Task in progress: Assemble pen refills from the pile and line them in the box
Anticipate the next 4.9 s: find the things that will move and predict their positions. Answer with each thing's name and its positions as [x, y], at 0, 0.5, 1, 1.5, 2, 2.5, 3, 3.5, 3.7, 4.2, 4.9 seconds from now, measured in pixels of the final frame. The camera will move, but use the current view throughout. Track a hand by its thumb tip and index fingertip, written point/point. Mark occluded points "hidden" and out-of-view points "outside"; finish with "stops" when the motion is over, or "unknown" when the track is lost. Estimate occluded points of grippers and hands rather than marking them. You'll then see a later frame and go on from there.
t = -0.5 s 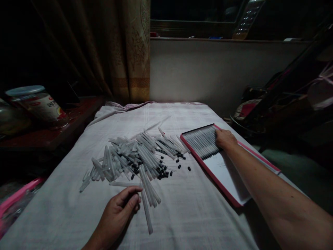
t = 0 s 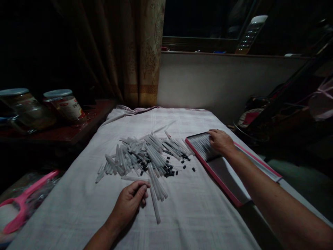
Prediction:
translucent pen barrel: hidden hidden hidden hidden [121, 187] [115, 189] [119, 180] [129, 184] [132, 185] [126, 189] [126, 191]
thin black ink refill: hidden hidden hidden hidden hidden hidden [153, 172] [165, 186] [161, 191] [154, 194] [151, 195]
left hand: [148, 186]/[149, 188] [121, 173]/[123, 171] [122, 175]/[129, 164] [125, 171]/[122, 165] [116, 182]/[119, 175] [114, 189]/[118, 185] [116, 189]/[123, 180] [120, 193]/[125, 184] [122, 194]/[126, 186] [125, 188]/[123, 172] [129, 192]/[130, 186]
right hand: [210, 137]/[206, 134] [161, 176]/[156, 172] [166, 194]/[161, 189] [168, 196]/[162, 191] [168, 196]/[162, 191] [147, 176]/[147, 176] [160, 175]/[159, 173] [187, 183]/[182, 177] [182, 187]/[177, 182] [174, 193]/[170, 188] [173, 194]/[169, 189]

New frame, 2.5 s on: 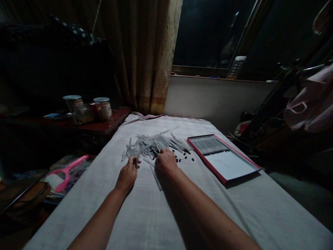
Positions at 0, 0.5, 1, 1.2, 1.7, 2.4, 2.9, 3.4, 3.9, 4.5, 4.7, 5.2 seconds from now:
translucent pen barrel: [137, 163] [139, 159] [146, 162] [148, 162] [145, 163] [145, 163] [149, 168] [156, 167] [159, 168] [158, 168] [159, 168] [166, 165]
thin black ink refill: hidden [162, 157] [172, 158] [170, 160] [166, 161] [164, 162] [164, 164] hidden hidden hidden hidden hidden
left hand: [136, 163]/[139, 161] [138, 163]/[141, 159] [140, 165]/[143, 162] [142, 166]/[144, 163] [146, 160]/[142, 153] [148, 162]/[147, 162] [150, 170]/[150, 168] [156, 170]/[157, 165] [157, 172]/[159, 166] [157, 173]/[160, 166] [156, 174]/[161, 166] [162, 169]/[166, 165]
right hand: [158, 159]/[158, 160] [168, 158]/[167, 158] [187, 154]/[184, 156] [184, 155]/[181, 158] [179, 159]/[176, 160] [178, 160]/[175, 160] [177, 161]/[173, 163] [171, 167]/[166, 162] [179, 160]/[178, 160] [178, 161]/[177, 160] [180, 162]/[177, 159] [179, 161]/[178, 164]

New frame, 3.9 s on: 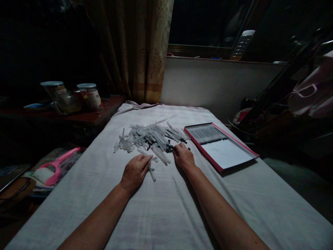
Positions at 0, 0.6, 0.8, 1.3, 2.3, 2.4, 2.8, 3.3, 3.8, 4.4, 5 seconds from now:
translucent pen barrel: [152, 159] [152, 159] [152, 158] [160, 156] [163, 159] stops
small black end plug: hidden hidden [175, 150] [172, 154] [167, 157] [167, 158] [168, 159] [168, 160] [168, 159] hidden hidden
left hand: [150, 163]/[152, 157] [150, 164]/[154, 157] [150, 165]/[155, 156] [155, 160]/[159, 155] [159, 162]/[163, 157] stops
right hand: [174, 150]/[173, 149] [173, 151]/[172, 150] [175, 152]/[172, 149] [173, 151]/[173, 154] [169, 159]/[165, 157] [168, 158]/[166, 160] [169, 160]/[167, 159] [169, 160]/[167, 161] [169, 160]/[166, 158] [168, 160]/[165, 161] [168, 159]/[168, 165]

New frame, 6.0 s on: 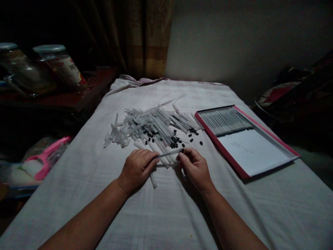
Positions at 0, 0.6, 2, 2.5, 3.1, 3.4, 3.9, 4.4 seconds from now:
translucent pen barrel: [168, 153] [168, 154] [169, 152] [165, 161] [164, 160] [179, 139] [206, 123] [204, 118]
small black end plug: [183, 150] [186, 153] [190, 152] hidden hidden hidden hidden hidden
left hand: [158, 160]/[159, 157] [154, 158]/[155, 155] [148, 156]/[148, 153] [154, 161]/[159, 159] [153, 161]/[159, 158] [151, 156]/[152, 144] [150, 153]/[151, 146] [150, 153]/[153, 146]
right hand: [178, 152]/[180, 155] [185, 150]/[185, 151] [190, 151]/[187, 150] [177, 164]/[177, 174] [174, 163]/[173, 171] [194, 145]/[187, 146] [211, 124]/[208, 128] [206, 118]/[204, 121]

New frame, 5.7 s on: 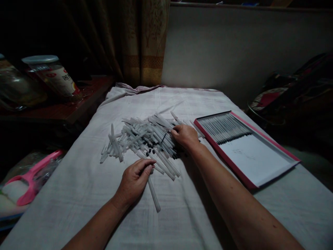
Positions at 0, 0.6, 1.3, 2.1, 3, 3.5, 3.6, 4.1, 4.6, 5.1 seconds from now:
translucent pen barrel: hidden [158, 167] [150, 158] [149, 158] [149, 160] [146, 159] [146, 157] [146, 157] [146, 160] [147, 160]
thin black ink refill: [164, 137] [172, 135] [183, 133] [164, 140] hidden hidden hidden hidden hidden hidden
small black end plug: hidden hidden hidden hidden [192, 144] [157, 152] [157, 151] [160, 150] [158, 154] [158, 154]
left hand: [151, 166]/[156, 163] [154, 173]/[159, 164] [146, 165]/[148, 159] [146, 165]/[148, 159] [144, 165]/[148, 159] [141, 165]/[146, 157] [140, 165]/[144, 157] [140, 165]/[145, 157] [141, 166]/[147, 159] [141, 167]/[147, 160]
right hand: [172, 131]/[172, 133] [170, 163]/[171, 168] [186, 140]/[184, 140] [157, 146]/[156, 145] [193, 147]/[192, 147] [158, 156]/[157, 150] [158, 155]/[159, 150] [162, 152]/[155, 148] [160, 157]/[160, 151] [157, 157]/[160, 152]

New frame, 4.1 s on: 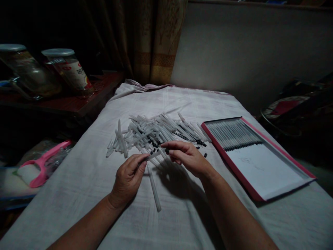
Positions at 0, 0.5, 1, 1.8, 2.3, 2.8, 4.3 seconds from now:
translucent pen barrel: [151, 156] [152, 159] [152, 159] [154, 160] stops
right hand: [168, 153]/[161, 148] [166, 158]/[166, 152] [163, 158]/[166, 153] [167, 160]/[164, 159] [165, 157]/[176, 170] [165, 157]/[166, 162] [165, 159]/[164, 160]

